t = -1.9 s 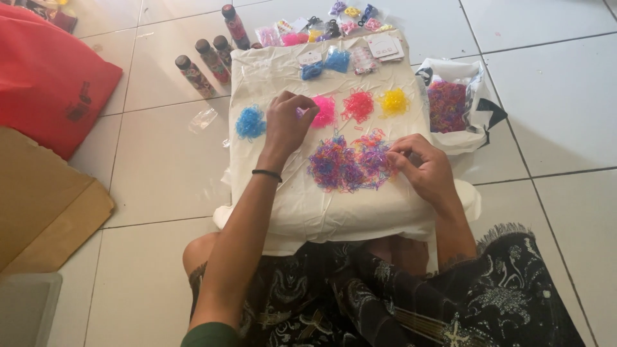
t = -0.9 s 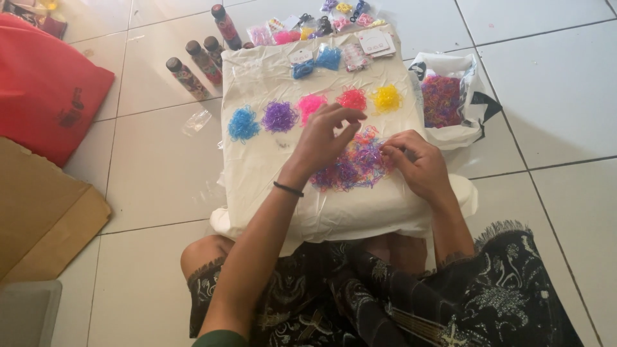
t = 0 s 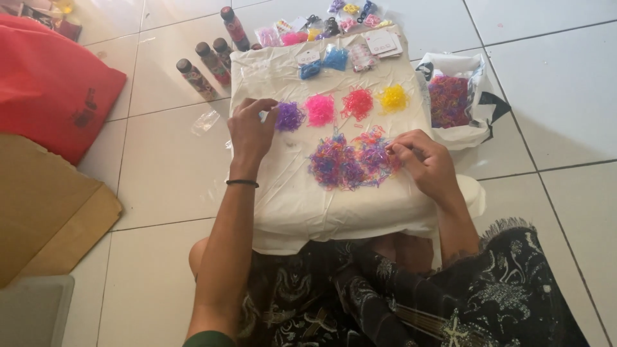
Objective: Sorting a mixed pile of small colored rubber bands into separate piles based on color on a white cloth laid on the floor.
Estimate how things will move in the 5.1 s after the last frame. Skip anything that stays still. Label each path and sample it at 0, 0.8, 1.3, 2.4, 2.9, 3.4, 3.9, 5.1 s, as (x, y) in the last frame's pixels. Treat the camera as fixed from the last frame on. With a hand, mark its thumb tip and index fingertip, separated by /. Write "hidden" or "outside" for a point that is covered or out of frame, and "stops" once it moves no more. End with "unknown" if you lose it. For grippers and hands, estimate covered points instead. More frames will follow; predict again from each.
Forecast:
mixed pile of colored rubber bands: (352, 161) (352, 161) (352, 161) (348, 179) (345, 189) (358, 190) (356, 180) (356, 179)
left hand: (275, 109)/(276, 105) (273, 123)/(273, 124) (250, 123)/(243, 120) (351, 182)/(339, 150) (330, 169)/(331, 151) (361, 204)/(351, 155) (367, 198)/(359, 143) (344, 176)/(347, 159)
right hand: (396, 147)/(391, 153) (397, 147)/(392, 152) (396, 146)/(391, 151) (355, 181)/(351, 151) (357, 155)/(345, 149) (366, 202)/(362, 145) (366, 190)/(361, 152) (376, 160)/(371, 151)

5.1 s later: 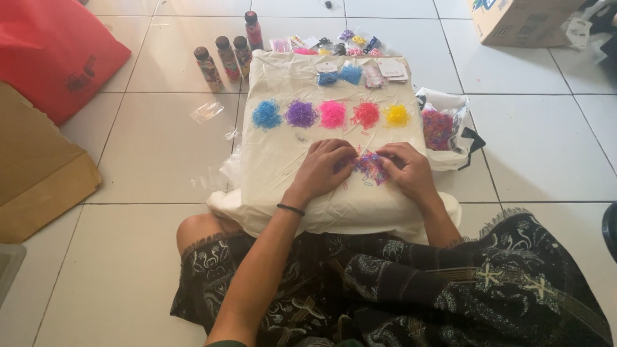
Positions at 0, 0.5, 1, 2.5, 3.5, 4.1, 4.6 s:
left hand: (353, 168)/(357, 155) (357, 170)/(361, 157) (351, 158)/(356, 151) (355, 163)/(357, 146) (356, 168)/(356, 162) (350, 163)/(357, 161) (354, 140)/(355, 139)

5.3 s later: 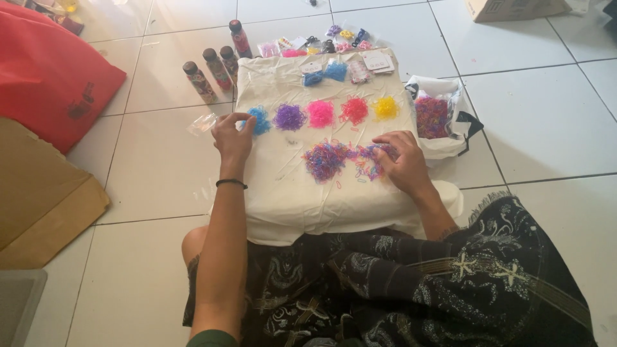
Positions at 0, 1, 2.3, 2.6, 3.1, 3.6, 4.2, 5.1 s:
left hand: (253, 119)/(249, 119) (350, 175)/(337, 137) (308, 161)/(307, 155) (315, 172)/(312, 164) (309, 169)/(307, 164) (306, 169)/(308, 166) (308, 166)/(316, 163) (256, 127)/(255, 124)

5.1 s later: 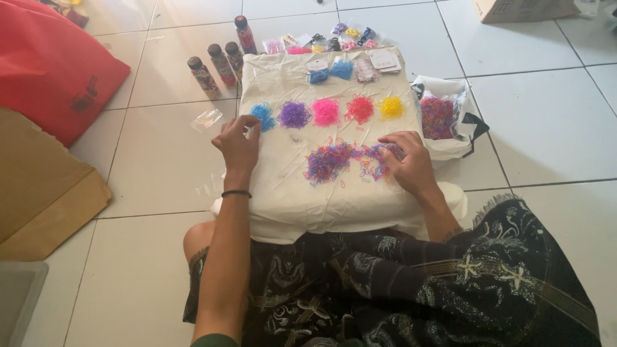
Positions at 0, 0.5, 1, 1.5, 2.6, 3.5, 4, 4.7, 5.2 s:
left hand: (260, 124)/(259, 122) (284, 144)/(282, 139) (313, 166)/(311, 162) (306, 161)/(305, 157) (326, 161)/(324, 153) (305, 142)/(304, 139) (266, 126)/(257, 117) (341, 163)/(340, 150) (337, 163)/(340, 152)
right hand: (380, 150)/(379, 142) (381, 150)/(379, 142) (380, 150)/(379, 142) (380, 151)/(379, 143) (380, 152)/(379, 144) (380, 152)/(379, 144) (380, 151)/(378, 143) (378, 153)/(379, 143) (359, 168)/(359, 156)

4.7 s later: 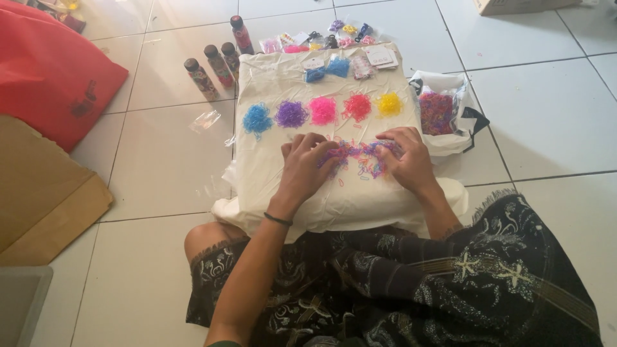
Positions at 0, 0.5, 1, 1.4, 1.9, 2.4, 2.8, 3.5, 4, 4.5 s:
mixed pile of colored rubber bands: (356, 156) (349, 153) (337, 159) (318, 164) (315, 165) (307, 168) (298, 169) (304, 170) stops
left hand: (340, 159)/(338, 146) (336, 159)/(339, 148) (321, 159)/(325, 145) (318, 159)/(321, 144) (314, 158)/(321, 146) (312, 159)/(318, 142) (320, 162)/(320, 148) (319, 158)/(315, 141) stops
right hand: (377, 149)/(378, 138) (358, 164)/(358, 152) (357, 157)/(355, 142) (335, 161)/(331, 147) (346, 159)/(341, 148) (322, 163)/(324, 161) (330, 155)/(332, 155) (344, 101)/(343, 96) (346, 131)/(341, 125) (362, 113)/(354, 109)

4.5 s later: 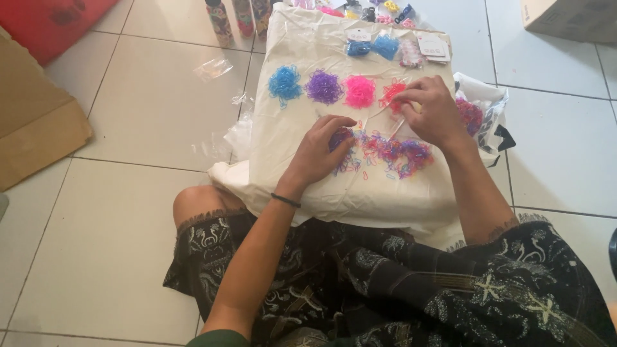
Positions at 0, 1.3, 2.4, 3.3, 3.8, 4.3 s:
left hand: (353, 142)/(354, 124) (351, 144)/(354, 124) (363, 150)/(363, 137) (356, 141)/(355, 137) (358, 139)/(354, 119) (352, 131)/(347, 112)
right hand: (401, 105)/(394, 99) (383, 143)/(376, 134) (365, 150)/(363, 149) (367, 149)/(365, 138) (382, 122)/(382, 121) (416, 100)/(418, 95)

